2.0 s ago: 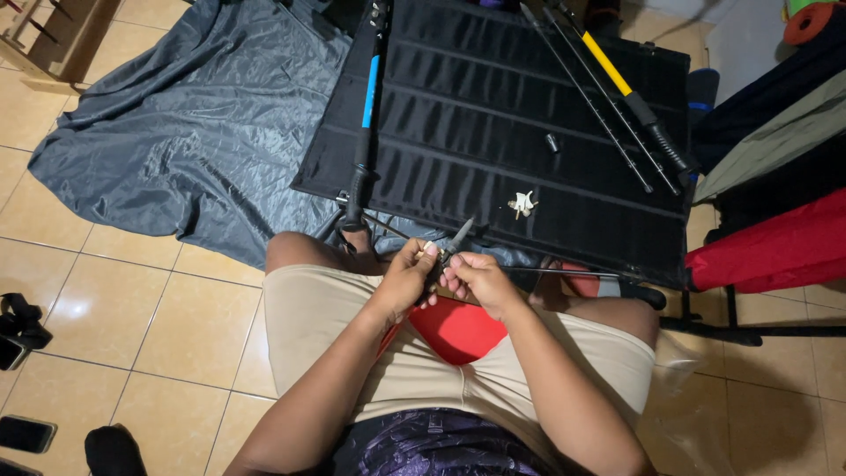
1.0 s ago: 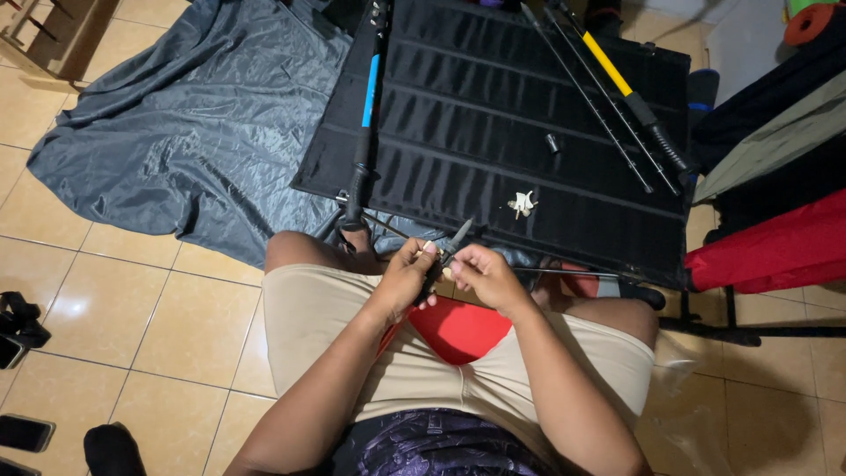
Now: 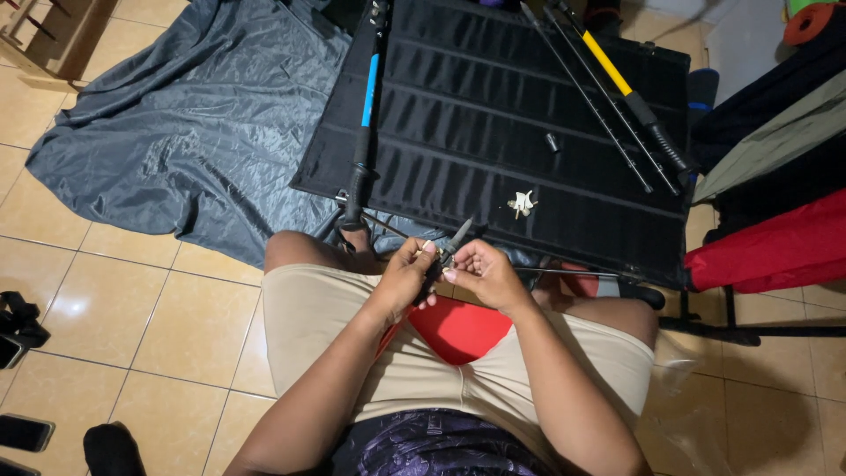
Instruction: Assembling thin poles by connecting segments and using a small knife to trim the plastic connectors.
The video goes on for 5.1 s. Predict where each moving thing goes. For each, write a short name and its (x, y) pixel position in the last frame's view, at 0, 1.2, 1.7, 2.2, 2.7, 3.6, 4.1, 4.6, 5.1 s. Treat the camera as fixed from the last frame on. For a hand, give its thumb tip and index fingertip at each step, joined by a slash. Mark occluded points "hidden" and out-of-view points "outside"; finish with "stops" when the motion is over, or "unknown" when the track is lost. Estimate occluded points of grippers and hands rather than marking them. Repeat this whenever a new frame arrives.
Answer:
left hand: (432, 244)/(436, 254) (432, 243)/(437, 254) (433, 244)/(437, 254) (433, 244)/(437, 254) (432, 244)/(436, 255) (453, 240)/(467, 288) (456, 245)/(466, 288) (441, 242)/(452, 280) (424, 241)/(440, 244)
right hand: (446, 278)/(456, 259) (452, 259)/(445, 273) (451, 264)/(445, 277) (445, 268)/(449, 270) (441, 275)/(451, 262) (465, 270)/(440, 256) (464, 273)/(441, 260) (455, 261)/(451, 255) (445, 264)/(446, 263)

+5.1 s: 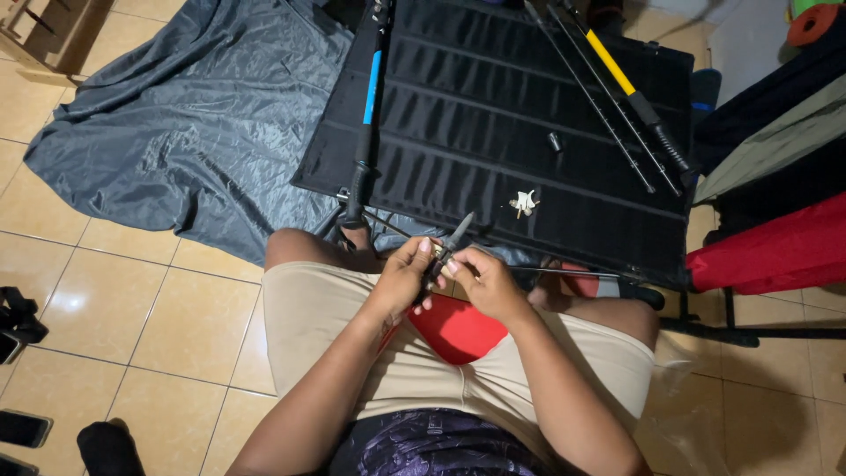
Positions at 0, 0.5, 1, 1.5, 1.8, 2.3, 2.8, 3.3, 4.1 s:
red trekking pole: (407, 317) (410, 320) (413, 328) (412, 326) (410, 325) (410, 328) (407, 329) (428, 312) (440, 219)
left hand: (426, 241)/(442, 244) (436, 243)/(447, 277) (457, 254)/(459, 292) (458, 241)/(464, 284) (452, 244)/(455, 286) (448, 254)/(456, 285) (461, 261)/(461, 280) (441, 313)/(437, 329) (441, 232)/(444, 220)
right hand: (447, 264)/(448, 263) (460, 261)/(461, 241) (468, 265)/(449, 257) (464, 261)/(452, 260) (461, 256)/(455, 266) (476, 238)/(464, 243) (485, 235)/(476, 239) (540, 211)/(533, 212) (408, 293)/(406, 279)

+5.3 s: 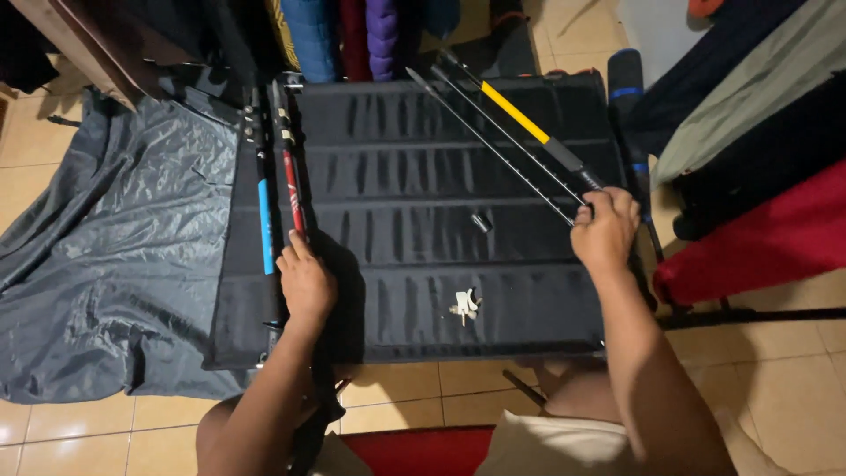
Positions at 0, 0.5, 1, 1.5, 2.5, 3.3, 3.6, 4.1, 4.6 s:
red trekking pole: (299, 225) (298, 222) (298, 225) (301, 222) (302, 273) stops
yellow trekking pole section: (539, 135) (539, 135) (539, 135) (539, 135) (388, 262) (387, 457) outside outside outside
left hand: (318, 262)/(291, 235) (315, 266)/(290, 232) (314, 264)/(294, 232) (317, 257)/(296, 229) (377, 271)/(399, 256) outside (382, 383)/(392, 412) (406, 393)/(402, 412) (424, 419)/(428, 418)
right hand: (583, 209)/(588, 200) (478, 234)/(471, 217) (533, 198)/(538, 188) (595, 194)/(597, 175) (404, 414)/(413, 388) (401, 386)/(394, 373) (354, 470)/outside (466, 317)/(458, 301) (467, 317)/(472, 300)

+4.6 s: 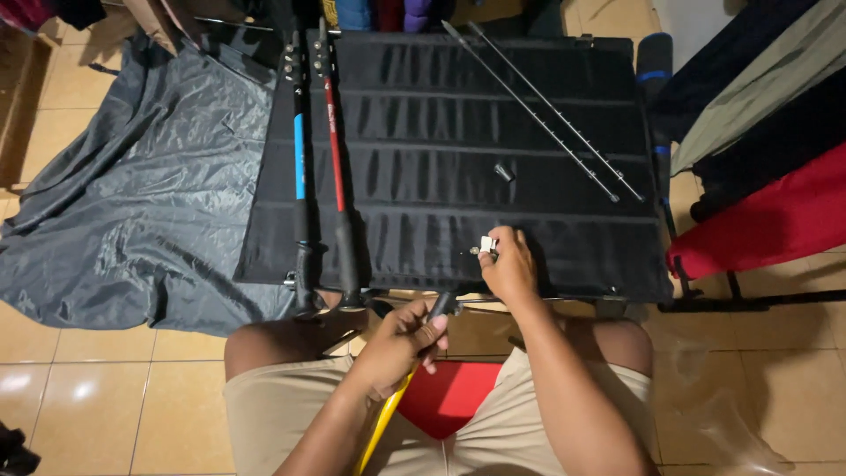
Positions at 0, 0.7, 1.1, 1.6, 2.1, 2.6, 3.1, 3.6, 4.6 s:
yellow trekking pole section: (370, 447) (358, 473) (369, 458) (372, 454) (373, 447) (364, 451) (365, 443) (353, 451) (357, 449)
white clamp lever with bolt: (486, 245) (506, 253) (472, 289) (451, 311) (441, 306) (431, 303) (432, 298) (418, 299) (423, 298)
small thumb nut: hidden (487, 276) (487, 276) (487, 276) (487, 276) (487, 256) (490, 274) (429, 331) (431, 327)
left hand: (445, 320)/(447, 322) (439, 314)/(447, 318) (447, 322)/(452, 329) (456, 339)/(457, 327) (452, 308)/(452, 324) (441, 306)/(444, 318) (430, 302)/(439, 318) (413, 298)/(427, 306) (419, 299)/(430, 309)
right hand: (485, 256)/(491, 239) (498, 262)/(505, 254) (468, 305)/(468, 282) (454, 320)/(438, 304) (452, 318)/(438, 303) (481, 259)/(484, 246) (496, 270)/(494, 258) (436, 322)/(439, 313) (450, 303)/(450, 293)

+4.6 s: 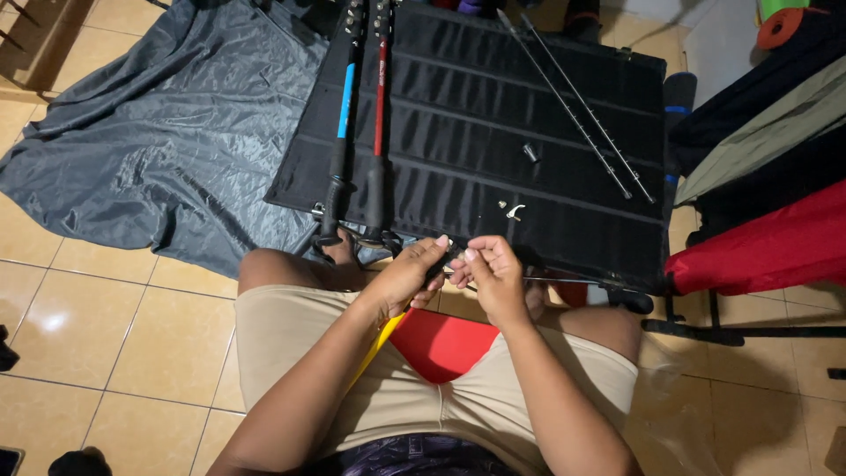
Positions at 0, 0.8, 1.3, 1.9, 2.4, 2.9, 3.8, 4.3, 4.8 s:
right hand: (470, 251)/(471, 244) (461, 255)/(462, 248) (461, 254)/(456, 253) (455, 260)/(460, 248) (456, 257)/(462, 243) (462, 252)/(455, 252) (467, 245)/(448, 266) (462, 255)/(461, 249) (464, 250)/(450, 261)

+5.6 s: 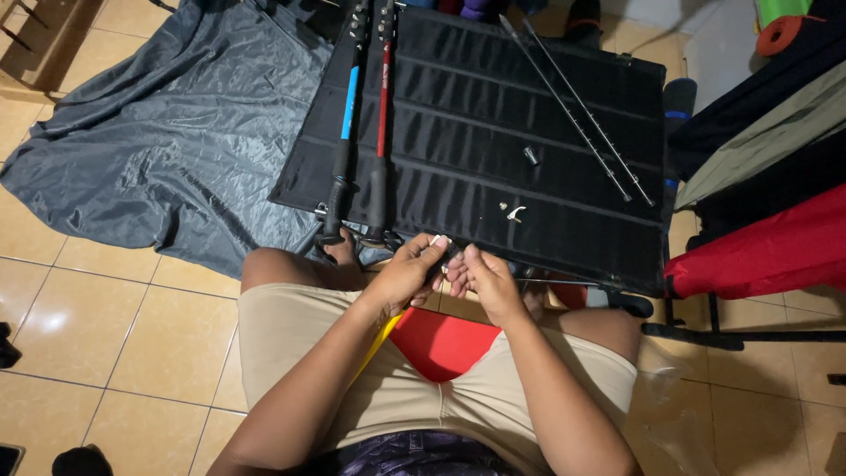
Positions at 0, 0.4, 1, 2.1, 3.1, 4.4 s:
right hand: (470, 246)/(452, 264) (452, 265)/(461, 254) (453, 262)/(459, 250) (460, 255)/(457, 255) (469, 245)/(453, 259) (460, 253)/(451, 257)

